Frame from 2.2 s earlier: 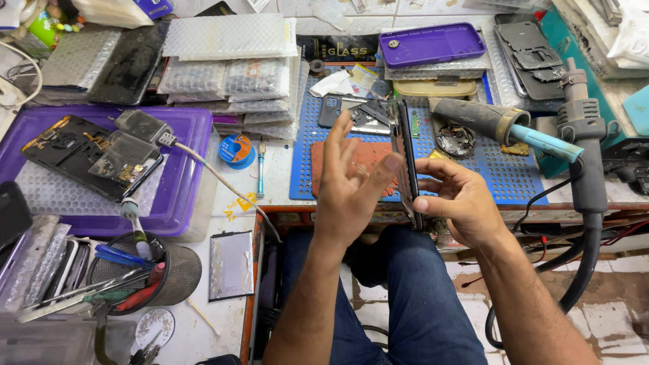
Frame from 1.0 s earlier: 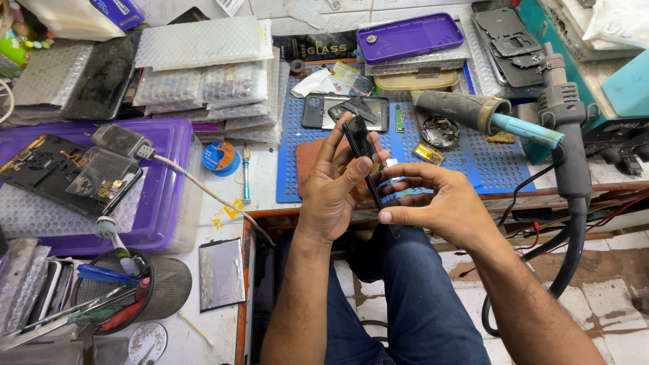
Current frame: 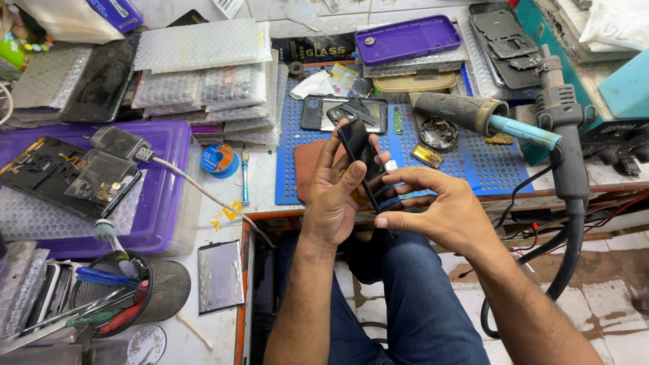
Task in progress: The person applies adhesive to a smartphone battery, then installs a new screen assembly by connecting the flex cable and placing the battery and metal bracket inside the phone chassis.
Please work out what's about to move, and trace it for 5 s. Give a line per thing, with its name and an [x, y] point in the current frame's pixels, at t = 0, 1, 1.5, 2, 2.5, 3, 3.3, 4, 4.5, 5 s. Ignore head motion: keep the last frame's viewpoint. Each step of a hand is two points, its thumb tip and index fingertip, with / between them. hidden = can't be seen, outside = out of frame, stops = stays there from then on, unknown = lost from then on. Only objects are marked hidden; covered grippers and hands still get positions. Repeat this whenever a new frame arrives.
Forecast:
phone screen assembly with orange flex cable: [367, 172] [369, 176] [366, 184] [351, 193] [357, 196] [352, 174] [361, 161] [359, 172] [435, 129] [412, 124]
white bubble wrap pouch: [199, 45] [199, 45] [199, 45] [199, 45] [199, 45] [199, 45] [199, 45] [199, 45] [198, 44] [344, 160]
left hand: [360, 165]/[346, 121] [355, 181]/[344, 125] [357, 196]/[337, 145] [334, 190]/[322, 158] [339, 193]/[330, 163] [353, 178]/[334, 158] [361, 167]/[344, 141] [349, 174]/[322, 134] [214, 62]/[206, 32] [358, 180]/[362, 160]
right hand: [383, 223]/[386, 182] [379, 238]/[387, 186] [375, 241]/[392, 187] [402, 237]/[411, 197] [404, 223]/[409, 205] [392, 189]/[393, 169] [393, 180]/[399, 163] [393, 178]/[401, 167] [439, 163]/[453, 156] [422, 150]/[435, 144]

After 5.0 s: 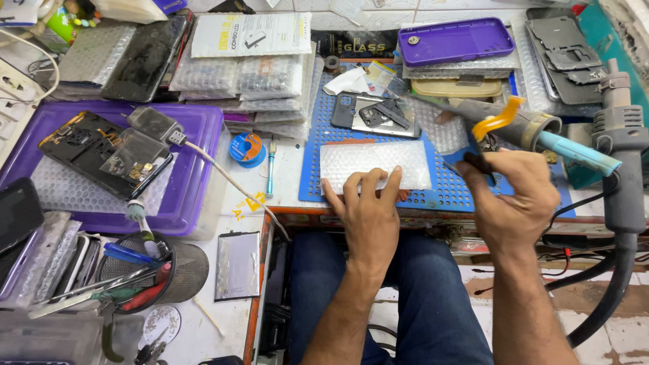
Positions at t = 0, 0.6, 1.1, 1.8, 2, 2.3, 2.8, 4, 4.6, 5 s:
phone screen assembly with orange flex cable: [456, 137] [367, 162] [374, 160] stops
white bubble wrap pouch: [375, 166] [379, 136] stops
small green circuit board: [433, 127] [433, 127] [433, 127] [433, 127] [433, 127] [433, 127] [433, 124] [417, 166] stops
left hand: [389, 189]/[395, 169] [360, 187]/[339, 158] [386, 191]/[365, 147] [326, 153]/[310, 132] [323, 154]/[312, 136] [324, 155]/[313, 139] [330, 154]/[316, 139] [386, 194]/[367, 149] [385, 191]/[361, 143] [384, 192]/[360, 143]
right hand: [462, 164]/[478, 159] [399, 191]/[391, 171] [441, 171]/[433, 152] [496, 150]/[496, 144] [490, 151]/[491, 146] [448, 143]/[456, 131] [431, 138]/[440, 133] [430, 171]/[431, 160] [422, 174]/[423, 165] [432, 159]/[422, 148]

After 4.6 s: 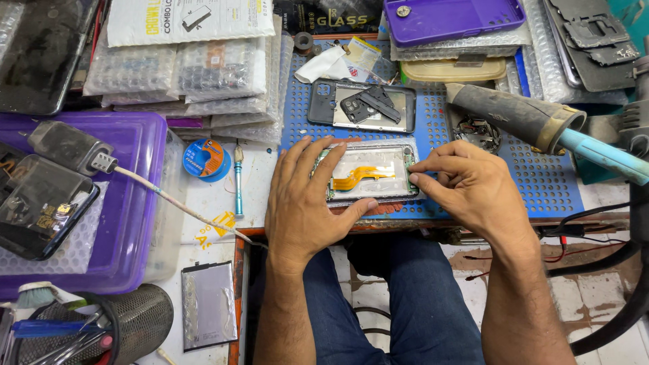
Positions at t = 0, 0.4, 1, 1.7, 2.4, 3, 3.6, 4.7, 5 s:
right hand: [416, 180]/[417, 168] [429, 163]/[418, 149] [426, 169]/[413, 155] [419, 172]/[416, 152] [420, 173]/[416, 159] [419, 171]/[409, 155] [424, 171]/[413, 157] [443, 161]/[416, 154] [467, 158]/[412, 156]

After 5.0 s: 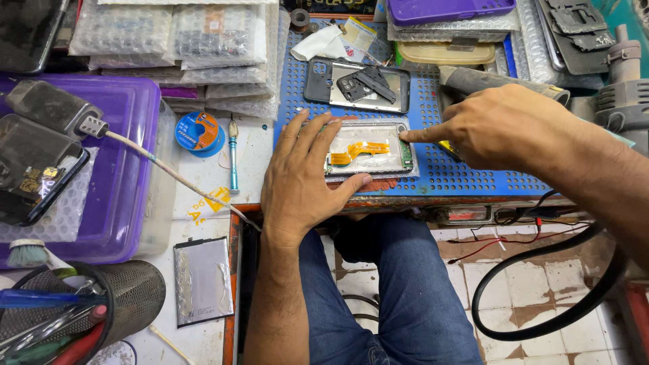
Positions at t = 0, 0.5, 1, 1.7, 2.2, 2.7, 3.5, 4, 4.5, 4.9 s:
phone screen assembly with orange flex cable: [357, 149] [355, 152] [356, 150] [358, 151] [357, 151] [345, 149] [334, 149] [333, 150] [345, 146] [355, 151]
small green circuit board: [406, 151] [404, 152] [403, 150] [404, 152] [405, 152] hidden hidden hidden hidden [392, 168]
left hand: [367, 179]/[336, 121] [366, 180]/[336, 123] [366, 180]/[335, 123] [366, 181]/[336, 124] [366, 181]/[335, 122] [366, 184]/[294, 100] [337, 181]/[299, 106] [335, 180]/[299, 108] [335, 182]/[298, 106] [338, 177]/[302, 108]
right hand: [460, 138]/[407, 137] [443, 138]/[400, 136] [428, 149]/[400, 139] [451, 142]/[403, 139] [458, 150]/[400, 134] [370, 164]/[352, 150] [353, 179]/[328, 162] [352, 181]/[329, 166] [350, 194]/[333, 177] [390, 131]/[370, 99]

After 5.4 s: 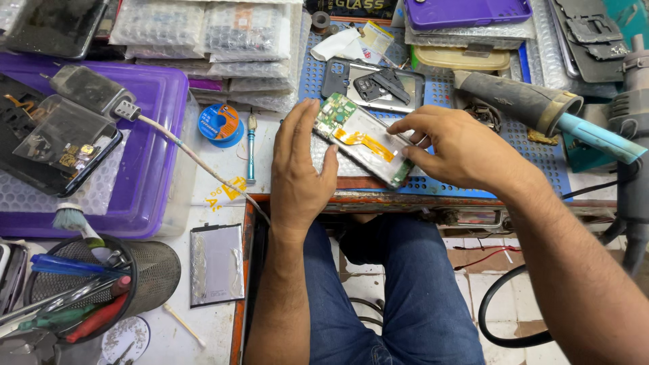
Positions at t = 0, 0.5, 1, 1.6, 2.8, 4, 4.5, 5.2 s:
phone screen assembly with orange flex cable: [364, 140] [362, 143] [360, 140] [359, 139] [357, 142] [357, 130] stops
small green circuit board: [404, 170] [380, 184] [384, 181] [382, 181] [380, 187] [378, 173] stops
left hand: [333, 148]/[316, 101] [380, 208]/[374, 183] [375, 203]/[375, 191] [375, 200]/[373, 188] [374, 201]/[371, 187] [371, 190]/[370, 177] [370, 187]/[368, 176] unknown
right hand: [409, 152]/[393, 127] [398, 193]/[395, 170] [397, 193]/[394, 173] [396, 195]/[392, 177] [411, 194]/[390, 185] [393, 185]/[386, 166] [405, 174]/[392, 156] [398, 177]/[390, 164]

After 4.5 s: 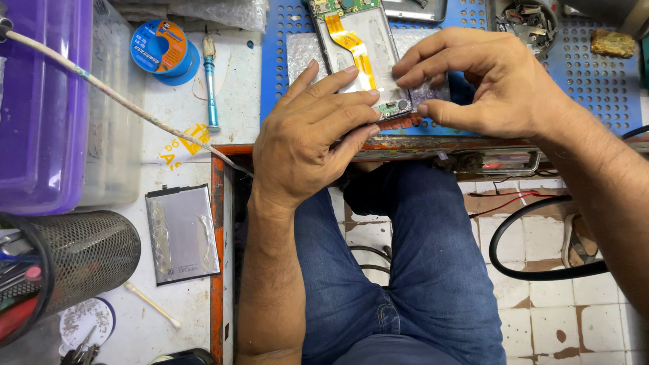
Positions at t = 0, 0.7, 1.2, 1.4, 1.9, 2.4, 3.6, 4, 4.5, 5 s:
phone screen assembly with orange flex cable: [357, 46] [361, 48] [359, 50] [358, 50] [356, 53] [356, 55] [354, 58] stops
small green circuit board: [390, 107] [389, 109] [388, 110] [386, 110] [384, 113] [383, 115] stops
right hand: [425, 111]/[408, 84] [415, 115]/[404, 97] [413, 118]/[406, 99] [413, 124]/[403, 103] [413, 123]/[394, 107] [409, 129]/[401, 113] [398, 109]/[400, 93] [400, 115]/[396, 101] [403, 117]/[396, 103] [414, 129]/[397, 117]

